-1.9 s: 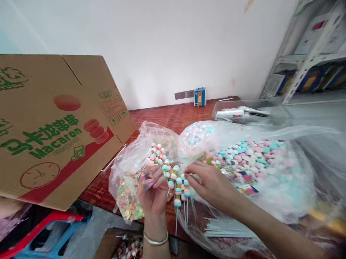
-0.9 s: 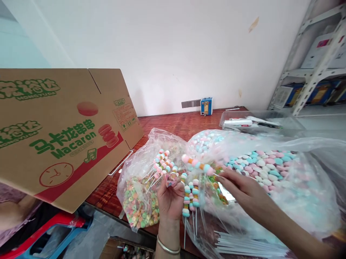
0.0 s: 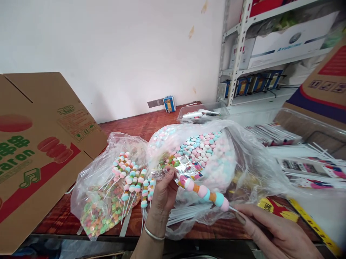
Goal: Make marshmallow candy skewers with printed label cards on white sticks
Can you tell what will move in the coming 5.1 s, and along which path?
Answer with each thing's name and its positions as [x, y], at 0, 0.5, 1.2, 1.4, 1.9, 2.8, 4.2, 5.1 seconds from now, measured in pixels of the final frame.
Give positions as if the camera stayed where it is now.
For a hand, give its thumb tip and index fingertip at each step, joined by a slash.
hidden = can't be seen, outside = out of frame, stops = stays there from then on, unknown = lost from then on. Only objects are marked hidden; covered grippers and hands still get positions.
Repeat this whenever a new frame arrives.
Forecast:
pastel marshmallow skewer: [201, 191] [208, 191] [210, 190] [209, 189] [202, 184] [199, 186] [191, 176] [195, 178]
printed clear candy wrapper: [167, 175] [173, 174] [180, 173] [181, 173] [184, 170] [187, 170] [189, 174] [194, 175]
left hand: [172, 170]/[171, 169] [182, 171]/[180, 170] [186, 170]/[185, 170] [187, 169]/[187, 169] [188, 162]/[189, 162] [193, 166]/[193, 170] [187, 164]/[193, 165] [203, 171]/[202, 174]
right hand: [239, 220]/[230, 208] [248, 221]/[239, 214] [243, 217]/[240, 219] [242, 216]/[238, 217] [232, 217]/[226, 211] [219, 216]/[215, 214] [215, 210]/[210, 205] [211, 205]/[210, 215]

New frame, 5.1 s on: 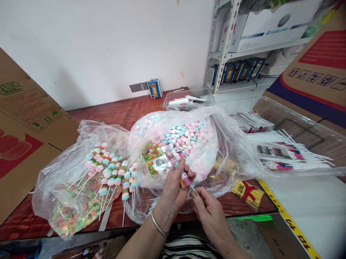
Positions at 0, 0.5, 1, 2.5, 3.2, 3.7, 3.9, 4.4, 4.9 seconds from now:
pastel marshmallow skewer: [177, 168] [185, 157] [186, 159] [214, 167] [174, 160] [168, 166] [155, 160] [170, 181] [174, 169]
printed clear candy wrapper: [176, 165] [184, 155] [185, 157] [213, 164] [173, 158] [167, 163] [154, 157] [169, 178] [173, 168]
left hand: [186, 161]/[185, 164] [193, 169]/[198, 171] [194, 172]/[200, 171] [240, 189]/[233, 183] [184, 176]/[184, 174] [180, 185]/[181, 185] [164, 175]/[165, 175] [175, 202]/[178, 208] [184, 187]/[185, 191]
right hand: [192, 193]/[191, 202] [199, 185]/[193, 186] [198, 185]/[193, 186] [246, 198]/[234, 200] [184, 176]/[183, 178] [176, 182]/[173, 191] [185, 182]/[183, 187] [210, 194]/[206, 191] [223, 183]/[216, 172]

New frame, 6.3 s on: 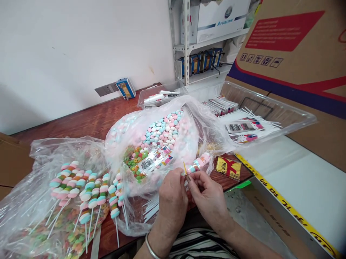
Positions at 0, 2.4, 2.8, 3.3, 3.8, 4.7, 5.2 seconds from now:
pastel marshmallow skewer: [198, 165] [151, 203] hidden hidden hidden hidden hidden
printed clear candy wrapper: [200, 163] [151, 203] hidden hidden hidden hidden hidden
printed clear candy wrapper: hidden hidden hidden [152, 161] [153, 159] [159, 175] [160, 175]
left hand: [183, 177]/[186, 174] [164, 207]/[156, 167] unknown

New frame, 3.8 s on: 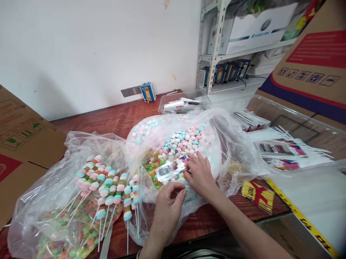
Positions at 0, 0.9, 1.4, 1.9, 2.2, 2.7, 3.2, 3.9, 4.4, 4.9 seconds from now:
printed clear candy wrapper: [173, 168] [183, 189] [185, 189] [184, 193] [184, 194] [185, 197] [182, 193] [177, 191] [178, 195] [170, 196]
left hand: [186, 190]/[187, 190] [184, 183]/[182, 184] [182, 184]/[180, 182] [172, 181]/[174, 182] [183, 186]/[181, 183] [186, 188]/[184, 190] [183, 188]/[181, 188] [171, 184]/[172, 185] [174, 185]/[175, 184] [166, 188]/[167, 188]
right hand: [186, 170]/[186, 167] [195, 185]/[202, 194] [195, 190]/[196, 187] [197, 187]/[202, 197] [196, 189]/[198, 196] [194, 189]/[198, 200] [195, 188]/[201, 198] [194, 200]/[189, 191] [184, 207]/[182, 197] [176, 219]/[171, 201]

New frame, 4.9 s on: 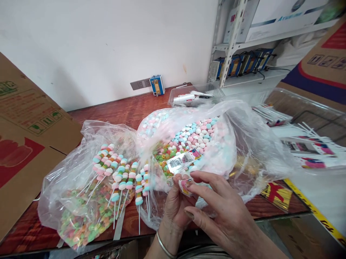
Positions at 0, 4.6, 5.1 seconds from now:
printed clear candy wrapper: [183, 184] [163, 170] [160, 172]
left hand: [178, 178]/[178, 178] [170, 162]/[171, 166] [163, 163]/[162, 163]

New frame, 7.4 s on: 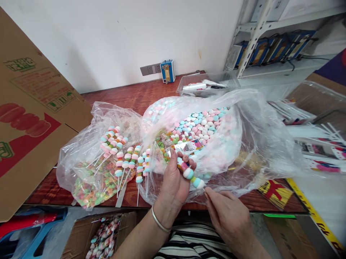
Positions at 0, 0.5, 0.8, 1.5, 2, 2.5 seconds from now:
printed clear candy wrapper: [172, 153] [174, 152] [176, 153] [177, 157] [181, 158] [178, 158]
pastel marshmallow skewer: [185, 170] [187, 168] [189, 168] [189, 170] [192, 170] [193, 169]
left hand: [175, 149]/[181, 155] [180, 150]/[185, 148] [180, 150]/[186, 160] [183, 151]/[186, 154] [187, 154]/[192, 156] [186, 154]/[185, 148]
right hand: [207, 198]/[202, 191] [208, 185]/[205, 199] [206, 192]/[204, 188] [208, 194]/[206, 191] [207, 192]/[204, 194] [214, 190]/[210, 190]

